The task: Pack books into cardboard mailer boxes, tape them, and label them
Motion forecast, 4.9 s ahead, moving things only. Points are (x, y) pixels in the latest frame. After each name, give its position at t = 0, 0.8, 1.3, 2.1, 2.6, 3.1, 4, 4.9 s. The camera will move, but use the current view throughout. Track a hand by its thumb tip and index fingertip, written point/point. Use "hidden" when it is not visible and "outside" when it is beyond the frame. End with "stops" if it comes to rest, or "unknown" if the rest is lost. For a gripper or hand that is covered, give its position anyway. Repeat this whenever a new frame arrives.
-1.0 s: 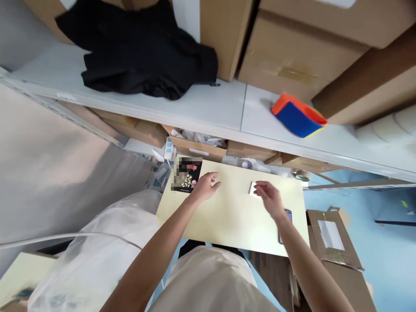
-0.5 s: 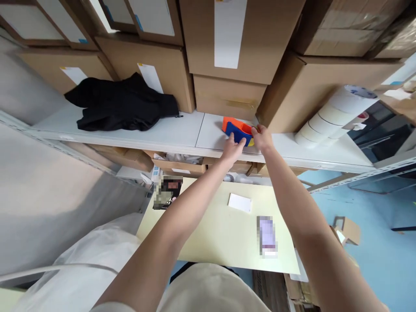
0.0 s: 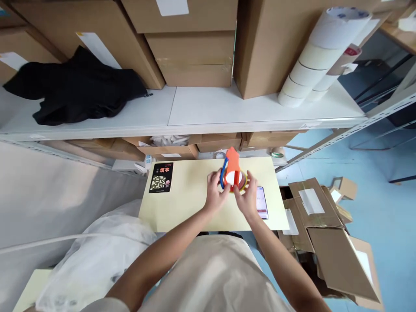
orange and blue tape dispenser: (231, 172) (231, 199) stops
white foam wrapping sheet: hidden hidden hidden hidden (103, 263) (65, 277) (185, 216) (183, 209)
left hand: (229, 184)/(222, 169) (229, 215)/(227, 201) (214, 218)/(210, 210) (111, 273)/(107, 263) (93, 274)/(98, 265) outside/(38, 304) (153, 208)/(155, 205) (174, 210)/(169, 197)
right hand: (237, 186)/(248, 172) (237, 210)/(243, 199) (229, 218)/(228, 206) (139, 251)/(132, 251) (115, 251)/(106, 253) (56, 264)/(78, 243) (210, 202)/(212, 196) (191, 208)/(192, 198)

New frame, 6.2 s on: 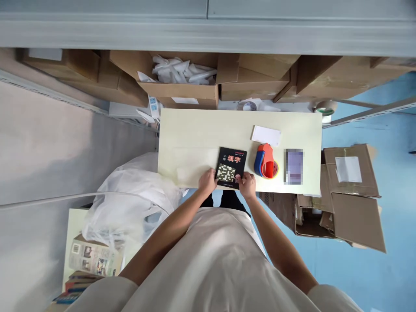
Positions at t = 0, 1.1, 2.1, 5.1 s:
black crossword book: (230, 167) (230, 169) (219, 160) (175, 129)
white foam wrapping sheet: (195, 165) (196, 165) (211, 165) (175, 132)
left hand: (216, 181)/(217, 172) (215, 180)/(218, 166) (215, 172)/(219, 174) (176, 151)/(168, 145)

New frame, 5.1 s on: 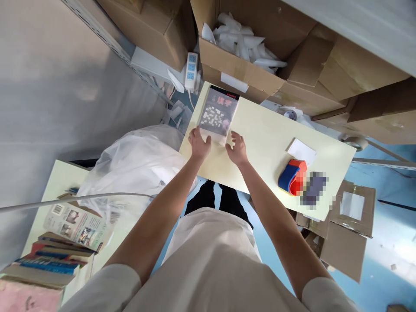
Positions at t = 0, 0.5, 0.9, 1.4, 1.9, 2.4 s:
left hand: (211, 137)/(202, 127) (213, 195)/(205, 181) (157, 252)/(153, 243) outside unknown

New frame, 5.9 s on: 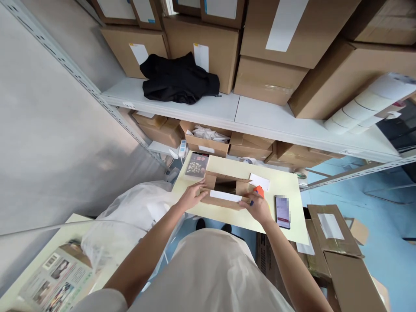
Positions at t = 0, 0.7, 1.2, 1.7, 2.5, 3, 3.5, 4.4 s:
orange and blue tape dispenser: (258, 192) (258, 192) (257, 194) (251, 192) (240, 188) (247, 191) (244, 191) (261, 191)
left hand: (208, 194)/(209, 185) (208, 190)/(211, 177) (220, 203)/(224, 186) (220, 204)/(223, 186) (224, 177)/(226, 180) (200, 179)/(200, 183) (202, 184)/(202, 187) (215, 201)/(221, 175)
right hand: (241, 201)/(242, 194) (244, 202)/(245, 189) (256, 201)/(256, 198) unknown

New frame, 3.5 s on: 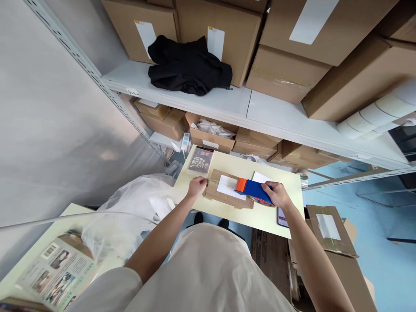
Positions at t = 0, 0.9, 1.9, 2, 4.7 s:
orange and blue tape dispenser: (254, 191) (270, 192) (274, 200) (268, 197) (266, 204)
left hand: (207, 180)/(207, 184) (220, 198)/(227, 172) (252, 209)/(257, 196) (251, 210)/(254, 199) (208, 192)/(207, 191)
right hand: (261, 184)/(269, 194) (275, 189)/(282, 199) (272, 200)/(281, 207) (263, 195)/(269, 197) unknown

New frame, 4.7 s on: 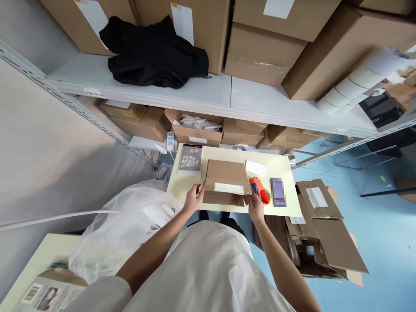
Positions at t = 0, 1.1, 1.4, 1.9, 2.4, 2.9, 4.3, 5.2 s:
black crossword book: (190, 158) (190, 158) (190, 158) (190, 158) (192, 158) (193, 141) (224, 167) (224, 167)
white foam wrapping sheet: (190, 159) (190, 159) (190, 159) (190, 159) (191, 159) (190, 144) (224, 168) (224, 168)
small cardboard mailer box: (226, 182) (227, 186) (228, 173) (228, 177) (227, 177) (225, 173) (225, 169) (225, 169)
left hand: (204, 190)/(203, 189) (217, 201)/(207, 178) (217, 188)/(205, 168) (187, 167)/(188, 165) (186, 167)/(184, 164) (173, 153)/(174, 146) (202, 170)/(190, 158) (206, 175)/(209, 171)

